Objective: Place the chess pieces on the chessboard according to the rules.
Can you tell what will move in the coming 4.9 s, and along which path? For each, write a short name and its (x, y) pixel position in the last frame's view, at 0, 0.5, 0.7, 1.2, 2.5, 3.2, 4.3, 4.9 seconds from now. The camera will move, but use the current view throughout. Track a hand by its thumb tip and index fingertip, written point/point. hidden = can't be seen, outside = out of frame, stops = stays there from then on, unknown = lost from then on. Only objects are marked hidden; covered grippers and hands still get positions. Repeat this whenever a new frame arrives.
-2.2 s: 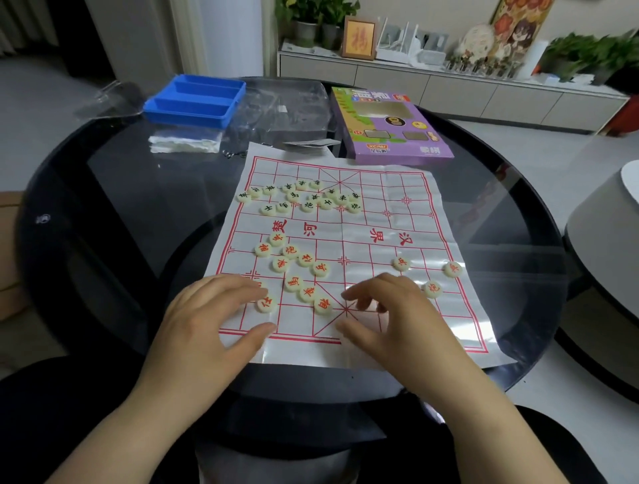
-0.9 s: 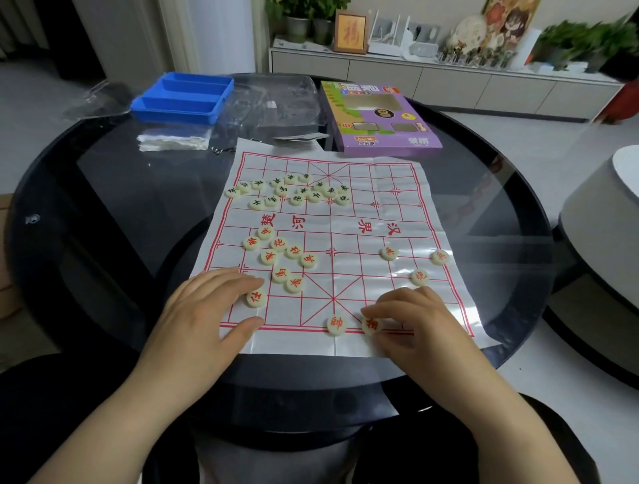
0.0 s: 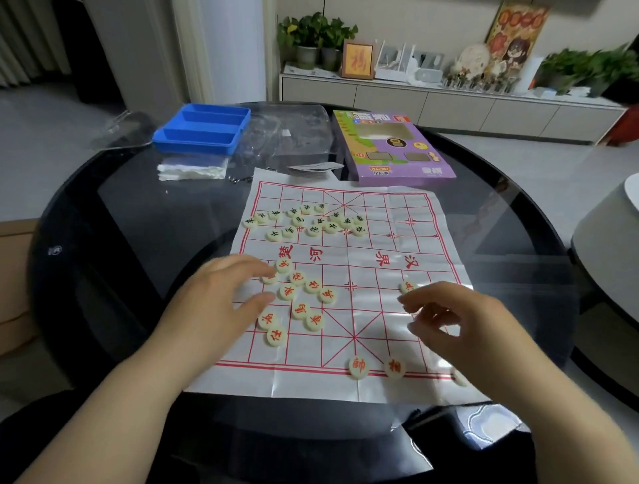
red elephant piece: (395, 368) (395, 368) (395, 368) (395, 368) (412, 375) (431, 367) (426, 376) (426, 376)
red advisor piece: (313, 285) (313, 285) (313, 285) (313, 285) (410, 355) (412, 354) (390, 369) (390, 369)
left hand: (271, 280)/(280, 255) (286, 278)/(290, 257) (288, 284)/(298, 252) (286, 280)/(295, 252) (291, 318)/(302, 298) (293, 314)/(303, 299) (289, 311)/(297, 292) (289, 312)/(295, 291)
right hand: (401, 322)/(387, 306) (323, 283)/(311, 263) (316, 288)/(310, 270) (310, 285)/(307, 259) (393, 384)/(399, 369) (400, 365)/(391, 318) (432, 371)/(433, 354) (450, 384)/(446, 351)

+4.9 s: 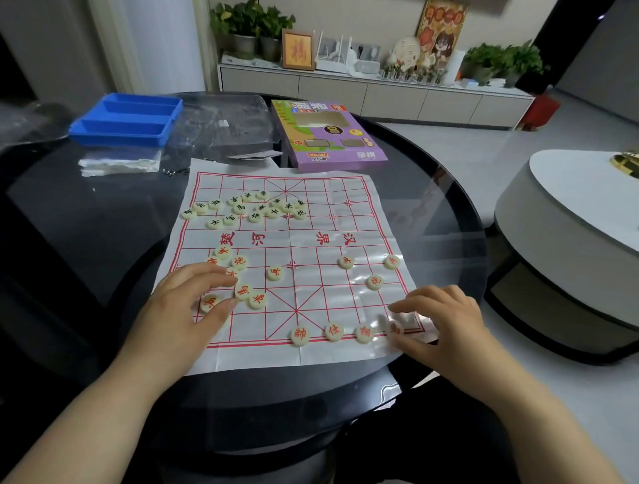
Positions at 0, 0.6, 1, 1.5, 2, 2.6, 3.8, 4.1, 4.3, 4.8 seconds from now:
red chariot piece: (257, 299) (257, 299) (256, 298) (396, 305) (420, 333) (414, 332) hidden hidden hidden hidden
red soldier piece: (275, 272) (275, 272) (275, 272) (275, 272) (275, 272) (275, 272) (291, 265) (291, 265) (290, 265) (285, 267)
red advisor piece: (215, 319) (215, 319) (215, 319) (215, 319) (215, 319) (215, 319) (217, 312) (244, 337) (257, 343) (256, 343)
left hand: (232, 294)/(237, 274) (216, 304)/(207, 266) (230, 314)/(216, 283) (223, 320)/(216, 286) (221, 319)/(215, 288) (221, 321)/(217, 288) (224, 321)/(222, 307) (240, 346)/(250, 331) (254, 349)/(267, 341) (199, 304)/(192, 260)
right hand: (382, 338)/(380, 312) (318, 287)/(315, 262) (233, 288)/(245, 270) (383, 305)/(374, 290) (410, 328)/(396, 311) (393, 314)/(385, 287) (280, 264)/(280, 252) (282, 267)/(277, 248) (285, 269)/(276, 248) (271, 274)/(257, 254)

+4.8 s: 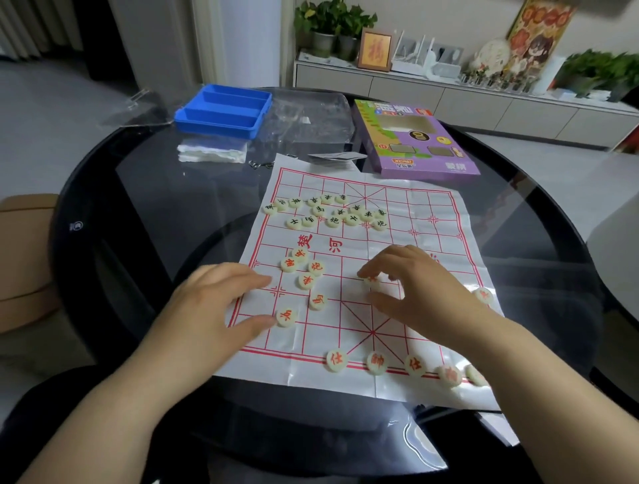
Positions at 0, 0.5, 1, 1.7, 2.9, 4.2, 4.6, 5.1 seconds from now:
red horse piece: (318, 300) (320, 296) (346, 284) (399, 283) (379, 295) (337, 308) (262, 348) (260, 349)
red chariot piece: (286, 316) (283, 320) (277, 304) hidden hidden (269, 308) stops
red soldier piece: (306, 280) (306, 280) (306, 280) (339, 276) (309, 271) stops
red elephant piece: (289, 263) (289, 263) (289, 263) (289, 263) (289, 263) (289, 263) (254, 299) (255, 300)
left hand: (284, 308)/(281, 261) (298, 312)/(304, 294) (302, 317)/(291, 298) (352, 271)/(354, 254) (318, 269)/(323, 243) (253, 313)/(262, 272) (248, 301)/(264, 269) (260, 294)/(269, 258)
right hand: (355, 287)/(342, 263) (300, 301)/(287, 274) (332, 283)/(318, 263) (386, 276)/(373, 251) (366, 290)/(354, 264) (321, 302)/(312, 280) (245, 382)/(257, 358) (273, 316)/(279, 294)

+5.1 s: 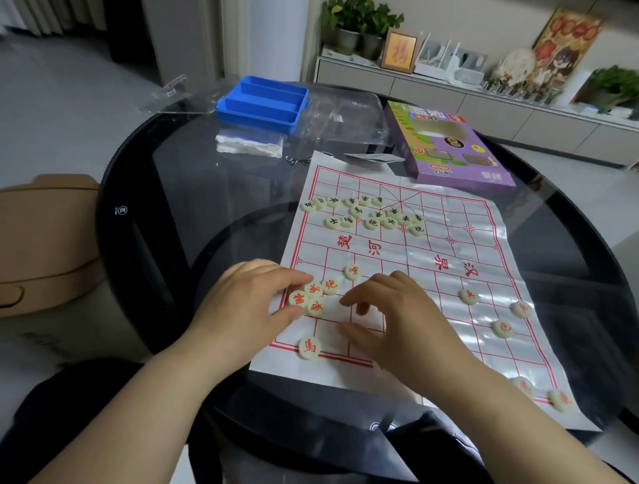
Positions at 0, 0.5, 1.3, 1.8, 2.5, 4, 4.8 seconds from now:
red elephant piece: (299, 298) (343, 354) stops
red soldier piece: (313, 290) (313, 290) (313, 290) (313, 284) (312, 276) (323, 265) (304, 258)
red cannon piece: (330, 285) (330, 285) (330, 285) (331, 287) (381, 305) (411, 312) (407, 312)
left hand: (309, 293)/(318, 257) (360, 374)/(363, 323) (312, 278)/(312, 250) (328, 281)/(321, 261) (316, 271)/(328, 244) (329, 261)/(338, 227) (309, 258)/(316, 227)
right hand: (324, 317)/(327, 295) (380, 294)/(376, 278) (373, 289)/(358, 268) (322, 282)/(310, 263) (367, 294)/(360, 275) (404, 294)/(394, 278) (400, 294)/(393, 268)

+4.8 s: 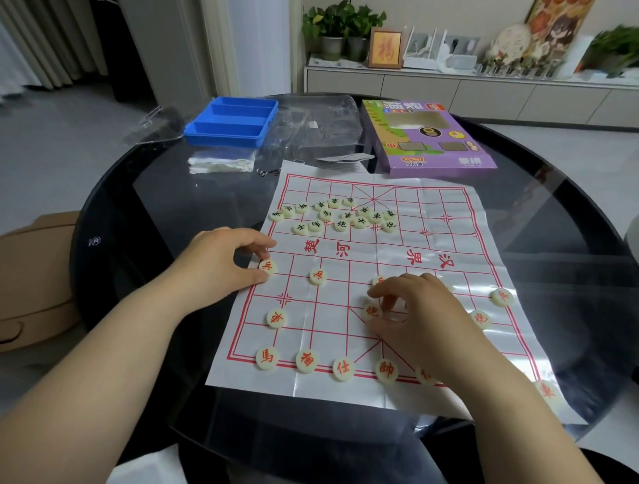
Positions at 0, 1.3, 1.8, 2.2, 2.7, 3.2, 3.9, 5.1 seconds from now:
red chariot piece: (277, 317) (270, 311) (221, 331) (228, 352) (235, 350) stops
red cannon piece: (372, 311) (348, 304) (282, 299) stops
left hand: (272, 266)/(279, 235) (283, 306)/(292, 272) (226, 328)/(230, 285) (233, 349)/(240, 303) (248, 351)/(244, 300) (236, 351)/(244, 308) (288, 400)/(298, 333) (346, 406)/(330, 323)
right hand: (362, 293)/(356, 267) (334, 293)/(326, 271) (268, 282)/(268, 266) (285, 290)/(286, 255) (337, 307)/(331, 284) (344, 310)/(335, 286) (336, 392)/(334, 370) (431, 337)/(423, 299)

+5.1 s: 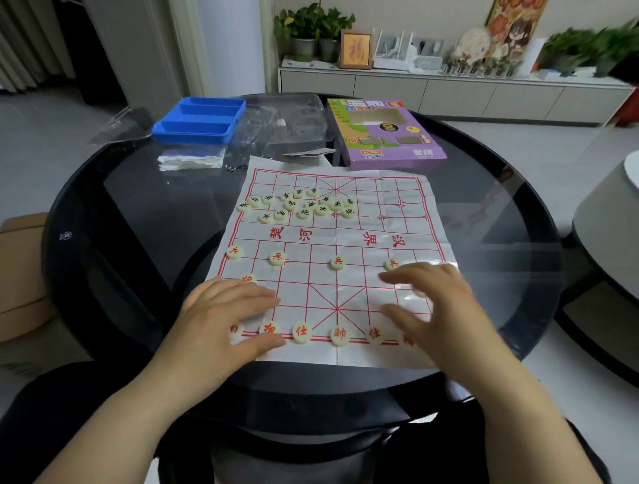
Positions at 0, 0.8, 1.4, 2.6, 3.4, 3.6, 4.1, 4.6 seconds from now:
black cannon piece: (348, 213) (348, 213) (348, 213) (348, 213) (338, 214) (338, 215) (348, 214) (382, 196)
left hand: (290, 351)/(288, 295) (228, 231)/(240, 224) (247, 192)/(255, 182) (260, 207)/(259, 178) (243, 214)/(247, 184) stops
right hand: (376, 302)/(369, 270) (411, 277)/(403, 258) (342, 218)/(335, 209) (357, 208)/(349, 200) (350, 211)/(332, 199) (331, 212)/(339, 196) (346, 212)/(341, 191) (375, 195)/(375, 189)

